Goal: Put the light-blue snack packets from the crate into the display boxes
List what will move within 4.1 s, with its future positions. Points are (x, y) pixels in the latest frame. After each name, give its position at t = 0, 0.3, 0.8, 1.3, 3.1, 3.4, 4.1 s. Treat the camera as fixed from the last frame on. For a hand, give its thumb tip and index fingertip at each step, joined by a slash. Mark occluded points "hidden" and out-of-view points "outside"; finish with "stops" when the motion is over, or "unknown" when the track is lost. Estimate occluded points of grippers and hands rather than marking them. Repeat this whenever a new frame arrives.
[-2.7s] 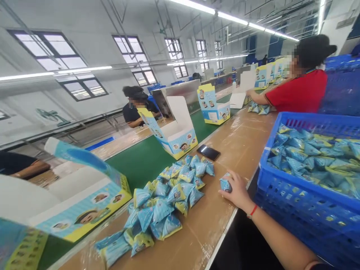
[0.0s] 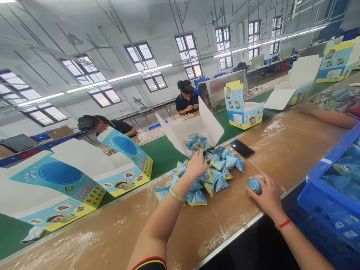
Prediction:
blue and yellow display box: (194, 137) (189, 137) (186, 140) (180, 139) (127, 171) stops
left hand: (204, 162)/(202, 151) (196, 162)/(197, 153) (194, 168)/(194, 157) (188, 160)/(188, 153) unknown

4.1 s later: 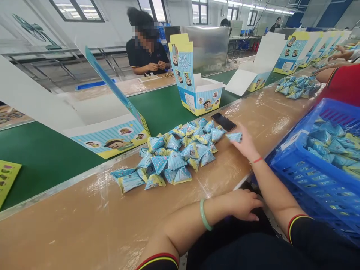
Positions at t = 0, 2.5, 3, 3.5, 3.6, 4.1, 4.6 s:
light-blue snack packet: (235, 137) hidden hidden (255, 142) stops
light-blue snack packet: hidden hidden hidden (236, 159) (233, 162) (240, 152) (244, 145)

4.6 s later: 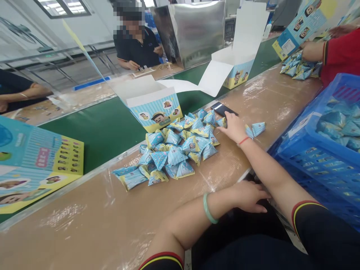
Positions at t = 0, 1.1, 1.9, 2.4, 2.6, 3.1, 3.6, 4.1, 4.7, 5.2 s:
blue and yellow display box: (153, 105) (153, 105) (153, 105) (153, 105) (153, 105) (153, 105) (153, 105) (80, 133) (42, 162) (52, 143)
light-blue snack packet: (223, 122) (224, 170) (218, 172) (218, 172) (218, 172) (222, 167) (225, 165) (227, 164) (226, 166) (233, 160)
light-blue snack packet: hidden hidden (228, 140) (232, 150) (228, 157) (227, 153) (228, 150) (230, 151) (232, 151) (238, 145)
left hand: (269, 214)/(271, 198) (266, 223)/(269, 207) (266, 218)/(267, 201) (265, 218)/(267, 200) (265, 218)/(267, 201) (265, 222)/(269, 203) (223, 142)/(226, 132) (105, 143)/(96, 134) (113, 179)/(113, 166) (87, 146)/(65, 134)
right hand: (220, 128)/(225, 116) (225, 182)/(220, 156) (236, 141)/(241, 146) (235, 155)/(245, 160) (230, 166)/(235, 154) (219, 172)/(220, 163) (222, 170)/(224, 158) (222, 168)/(225, 158) (225, 169)/(227, 157) (227, 164)/(229, 150)

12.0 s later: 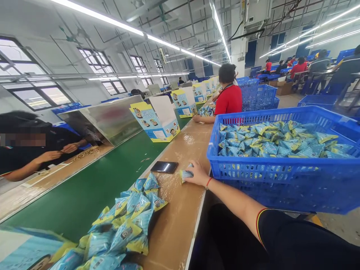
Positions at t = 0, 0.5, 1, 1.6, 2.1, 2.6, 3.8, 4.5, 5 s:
light-blue snack packet: (190, 169) (190, 168) (194, 169) (195, 168) (197, 168) (198, 168) (193, 170) (145, 118) hidden
light-blue snack packet: (186, 175) (186, 175) (190, 176) (191, 174) (192, 172) (193, 171) (189, 177) (139, 121) hidden

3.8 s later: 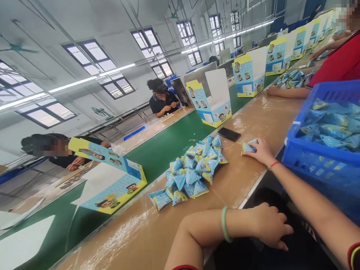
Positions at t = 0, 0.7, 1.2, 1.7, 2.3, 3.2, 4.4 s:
light-blue snack packet: (253, 144) (224, 80) hidden hidden hidden hidden hidden
light-blue snack packet: (247, 149) (218, 84) hidden hidden hidden hidden hidden
light-blue snack packet: hidden hidden (216, 142) (223, 148) (233, 125) (232, 151) (237, 146)
light-blue snack packet: hidden (220, 158) (220, 158) (220, 158) (220, 158) (224, 169) hidden
right hand: (243, 152)/(247, 145) (215, 88)/(214, 85) (212, 124)/(213, 121) (228, 146)/(220, 141) (228, 133)/(231, 125) (222, 176)/(225, 166) (233, 154)/(232, 155)

